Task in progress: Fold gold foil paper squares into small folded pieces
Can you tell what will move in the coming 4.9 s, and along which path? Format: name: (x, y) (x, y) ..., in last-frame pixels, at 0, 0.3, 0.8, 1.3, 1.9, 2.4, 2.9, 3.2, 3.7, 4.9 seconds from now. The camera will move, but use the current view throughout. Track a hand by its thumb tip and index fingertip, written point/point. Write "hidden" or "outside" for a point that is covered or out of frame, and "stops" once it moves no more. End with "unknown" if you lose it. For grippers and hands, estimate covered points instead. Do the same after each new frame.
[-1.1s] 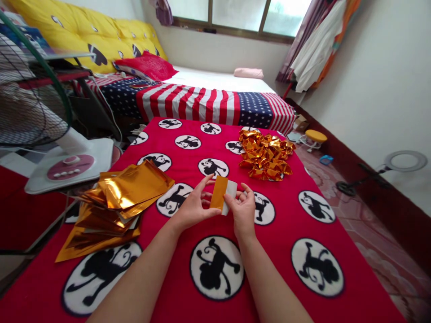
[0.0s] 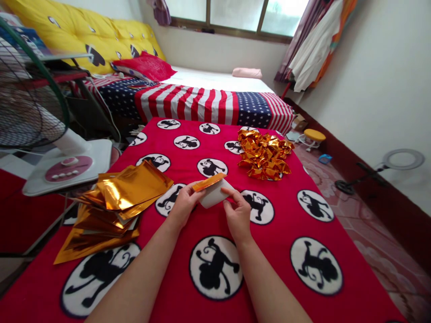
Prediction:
folded gold foil sheet with white backing: (211, 190) (205, 191) (204, 199) (207, 202) (210, 203) (222, 190) (211, 196) stops
left hand: (208, 190)/(208, 183) (194, 179)/(197, 182) (202, 189)/(202, 191) (203, 194)/(205, 182) (206, 198)/(209, 195) (216, 208)/(219, 190) (197, 199)/(211, 200) (202, 202)/(208, 204) (202, 196)/(195, 203) (199, 198)/(195, 202)
right hand: (226, 201)/(221, 189) (224, 203)/(216, 197) (220, 212)/(210, 209) (219, 213)/(209, 211) (226, 211)/(211, 207) (235, 200)/(226, 193) (228, 209)/(216, 203) (222, 200)/(217, 204) (221, 197)/(223, 201) (225, 198)/(227, 205)

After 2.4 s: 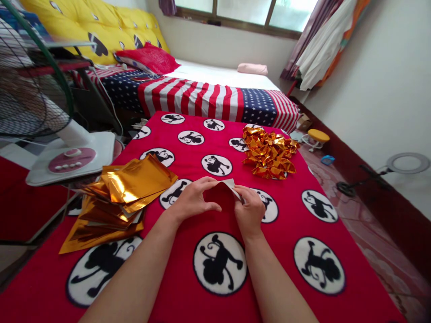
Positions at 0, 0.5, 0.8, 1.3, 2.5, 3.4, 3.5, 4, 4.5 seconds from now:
folded gold foil sheet with white backing: (228, 187) (216, 192) stops
left hand: (221, 205)/(225, 187) (202, 195)/(216, 197) (208, 199)/(213, 201) (206, 192)/(199, 199) (203, 194)/(200, 198) stops
right hand: (240, 197)/(232, 191) (233, 206)/(221, 200) (227, 197)/(222, 201) (226, 194)/(227, 199) (230, 196)/(231, 203) stops

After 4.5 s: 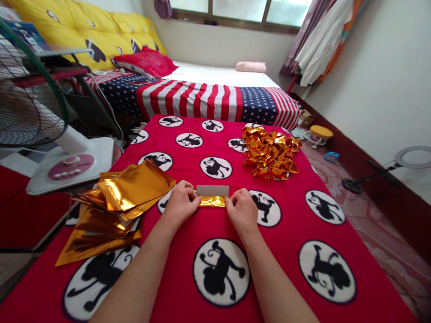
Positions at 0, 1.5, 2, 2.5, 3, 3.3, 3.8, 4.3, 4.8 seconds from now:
left hand: (199, 198)/(196, 203) (200, 197)/(205, 199) (211, 199)/(206, 200) (201, 193)/(202, 199) (208, 199)/(206, 200) (203, 198)/(206, 199) (242, 218)/(239, 191) (221, 213)/(213, 190) (212, 210)/(211, 191)
right hand: (229, 198)/(231, 206) (230, 198)/(231, 205) (230, 198)/(231, 202) (179, 225)/(199, 189) (193, 224)/(212, 194) (208, 223)/(220, 196) (213, 222)/(212, 196) (218, 218)/(220, 196) (193, 223)/(205, 192)

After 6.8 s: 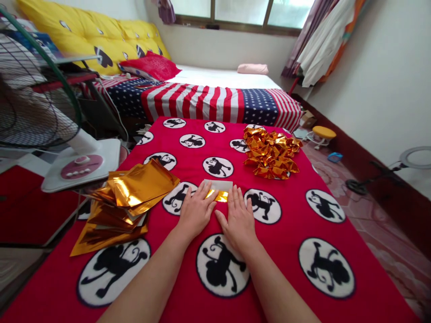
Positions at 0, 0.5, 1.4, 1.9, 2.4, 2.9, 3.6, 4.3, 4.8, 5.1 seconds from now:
left hand: (214, 202)/(219, 192) (210, 202)/(213, 182) (219, 200)/(218, 195) (216, 196)/(217, 196) (212, 194)/(214, 195) (211, 193)/(215, 193) (207, 191)/(212, 190) stops
right hand: (218, 210)/(229, 190) (231, 204)/(238, 182) (232, 196)/(232, 191) (235, 203)/(228, 189) (227, 199)/(226, 201) (229, 199)/(230, 200) (228, 199)/(227, 197) (226, 200)/(222, 197) stops

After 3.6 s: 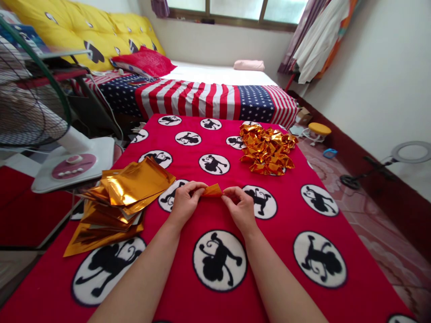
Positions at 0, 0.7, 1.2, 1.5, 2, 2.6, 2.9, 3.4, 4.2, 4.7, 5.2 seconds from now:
left hand: (203, 188)/(208, 187) (204, 189)/(209, 188) (204, 189)/(208, 188) (204, 189)/(208, 188) (211, 195)/(214, 193) (210, 196)/(215, 200) (207, 205)/(214, 208) (205, 202)/(215, 201) (214, 208)/(218, 202) (215, 203)/(217, 204) (214, 201)/(215, 203)

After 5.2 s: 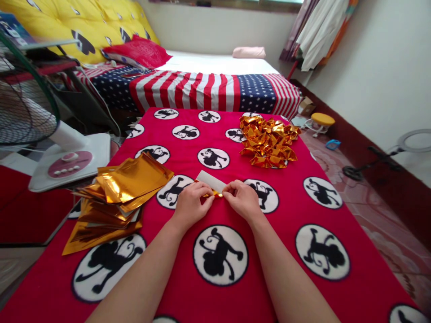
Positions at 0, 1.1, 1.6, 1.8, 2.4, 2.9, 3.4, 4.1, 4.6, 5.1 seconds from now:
right hand: (227, 193)/(224, 194) (226, 193)/(224, 194) (226, 194)/(224, 195) (223, 193)/(224, 195) (224, 193)/(224, 197) (224, 193)/(224, 197) (220, 191)/(224, 197) (225, 194)/(222, 194) (229, 190)/(229, 181) (226, 191)/(226, 181)

